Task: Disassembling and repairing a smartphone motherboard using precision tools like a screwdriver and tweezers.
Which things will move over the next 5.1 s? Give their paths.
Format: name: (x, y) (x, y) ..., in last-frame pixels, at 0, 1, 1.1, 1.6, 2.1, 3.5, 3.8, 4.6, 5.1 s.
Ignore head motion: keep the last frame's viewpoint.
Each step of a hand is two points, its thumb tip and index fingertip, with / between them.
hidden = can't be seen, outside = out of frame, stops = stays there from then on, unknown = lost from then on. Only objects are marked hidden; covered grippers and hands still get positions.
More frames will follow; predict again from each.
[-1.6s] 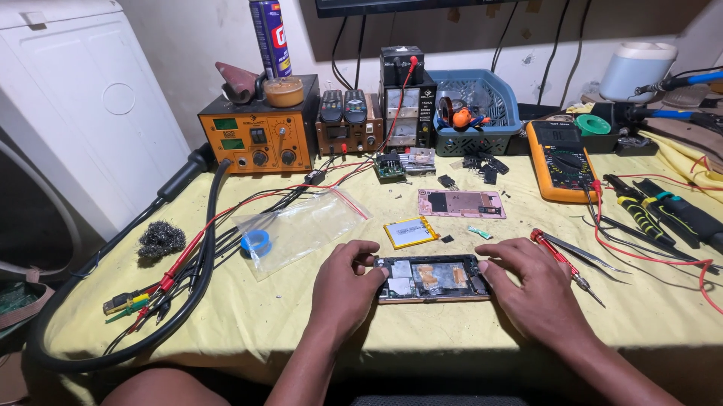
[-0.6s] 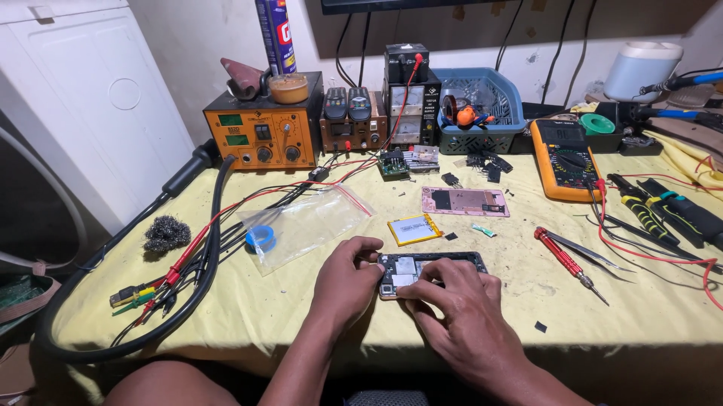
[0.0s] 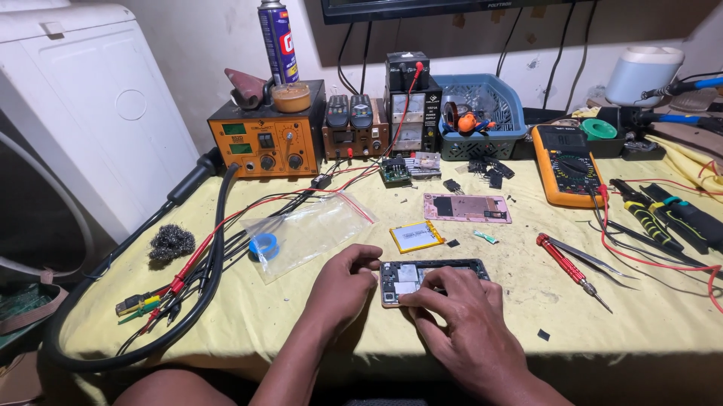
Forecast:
left hand: (365, 279)/(383, 255) (377, 271)/(386, 256) (377, 271)/(385, 256) (379, 271)/(387, 257) (382, 267)/(390, 258) (401, 258)/(395, 261) (401, 258)/(397, 261) (401, 258)/(396, 259) (397, 259)/(390, 259)
right hand: (413, 316)/(398, 306) (413, 315)/(400, 306) (413, 315)/(400, 307) (413, 314)/(402, 308) (414, 315)/(400, 294) (478, 263)/(470, 245) (489, 272)/(477, 261) (495, 287)/(478, 278) (489, 294)/(475, 274)

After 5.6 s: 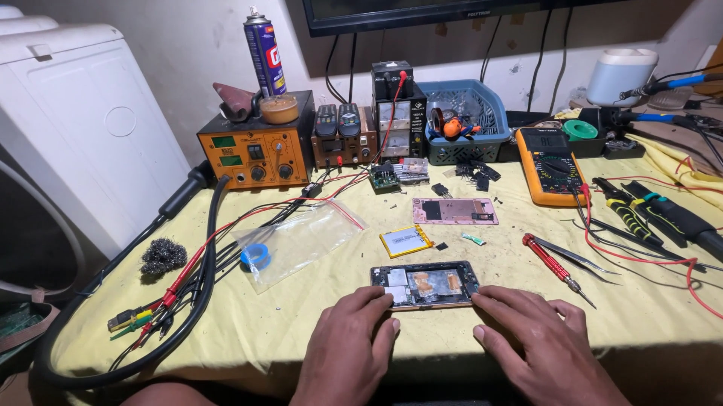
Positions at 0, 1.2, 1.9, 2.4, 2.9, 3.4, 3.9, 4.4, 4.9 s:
left hand: (394, 322)/(393, 300) (398, 328)/(393, 304) (398, 289)/(395, 273) (402, 293)/(397, 283) (397, 297)/(378, 260) (398, 299)/(380, 250) (399, 299)/(382, 250) (392, 307)/(378, 251) (394, 308)/(386, 249)
right hand: (478, 332)/(470, 301) (478, 305)/(475, 307) (459, 271)/(458, 262) (456, 276)/(456, 268) (454, 308)/(449, 251) stops

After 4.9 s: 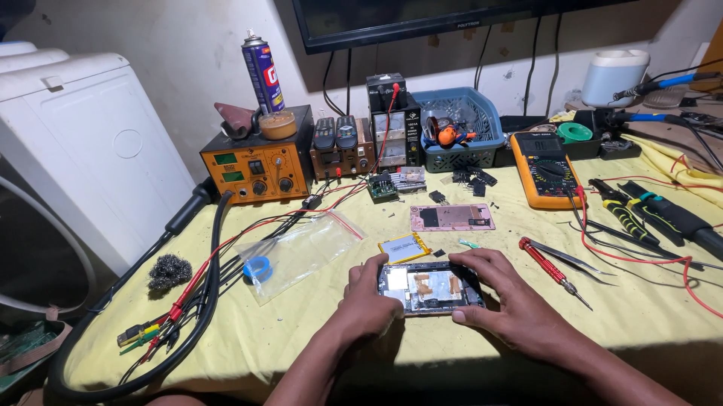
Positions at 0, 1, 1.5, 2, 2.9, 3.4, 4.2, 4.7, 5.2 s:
red precision screwdriver: (551, 270) (551, 270) (551, 270) (551, 270) (543, 263) (522, 220) (483, 212) stops
left hand: (395, 315)/(386, 257) (392, 309)/(389, 259) (391, 309)/(391, 260) (405, 324)/(392, 259) (406, 323)/(393, 261) (406, 323)/(392, 268) (393, 279)/(388, 266) (383, 272)/(390, 274) (381, 275)/(388, 271)
right hand: (454, 311)/(449, 257) (455, 310)/(449, 258) (454, 310)/(449, 259) (456, 309)/(448, 261) (548, 273)/(548, 259) (522, 236)/(519, 228) (473, 214)/(475, 204) (467, 219)/(467, 210) (468, 215)/(468, 206)

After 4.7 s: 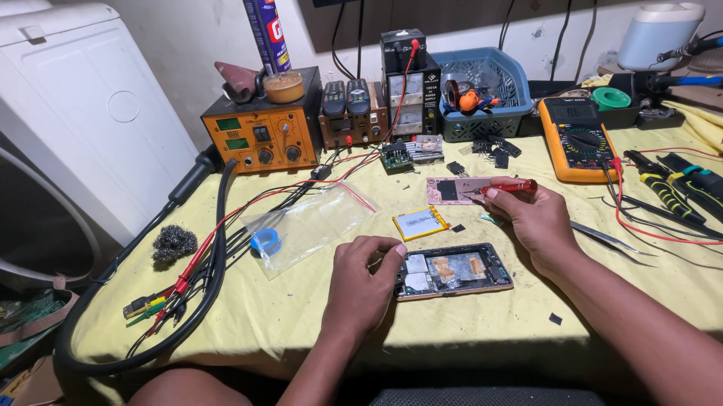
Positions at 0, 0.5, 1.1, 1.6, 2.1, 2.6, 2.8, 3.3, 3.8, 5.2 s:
opened smartphone body: (452, 272) (450, 271) (440, 273) (440, 273) (440, 274) (440, 274) (443, 275) (448, 273) (443, 274) (438, 279)
red precision screwdriver: (503, 188) (506, 185) (463, 221) (456, 227) (455, 229) (455, 222) (451, 218) (463, 206) (446, 211) (397, 217)
left hand: (399, 248)/(405, 249) (397, 251)/(403, 247) (401, 257)/(402, 243) (401, 254)/(403, 247) (401, 254)/(404, 250) (405, 258)/(406, 252) (404, 256)/(406, 250) (400, 259)/(402, 244) (382, 259)/(384, 238) (398, 261)/(401, 250)
right hand: (489, 192)/(490, 182) (492, 187)/(492, 178) (454, 221)/(447, 222) (447, 227)/(440, 230) (447, 229)/(441, 232) (439, 225)/(435, 226) (437, 219)/(433, 221) (451, 202)/(449, 208) (434, 210)/(434, 214) (381, 236)/(398, 232)

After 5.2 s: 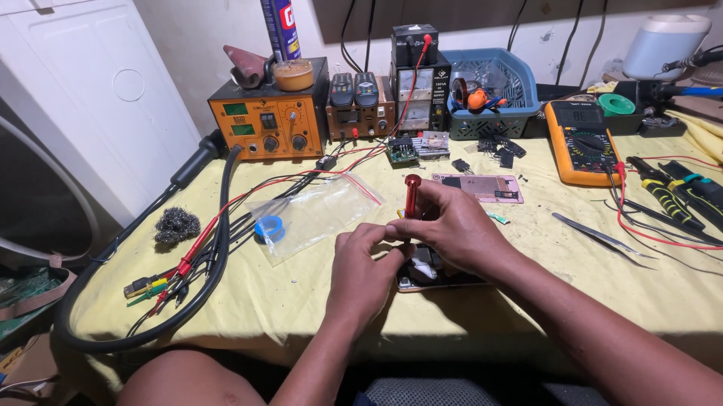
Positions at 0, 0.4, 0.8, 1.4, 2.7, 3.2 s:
red precision screwdriver: (410, 206) (408, 210) (406, 216) (409, 216) (405, 215) (530, 176)
left hand: (406, 251)/(408, 241) (407, 251)/(412, 243) (382, 249)/(396, 226) (391, 260)/(400, 233) stops
right hand: (390, 226)/(407, 222) (395, 208)/(396, 172) (395, 197)/(380, 161) (406, 198)/(385, 169) (402, 206)/(377, 173) (537, 163)/(548, 166)

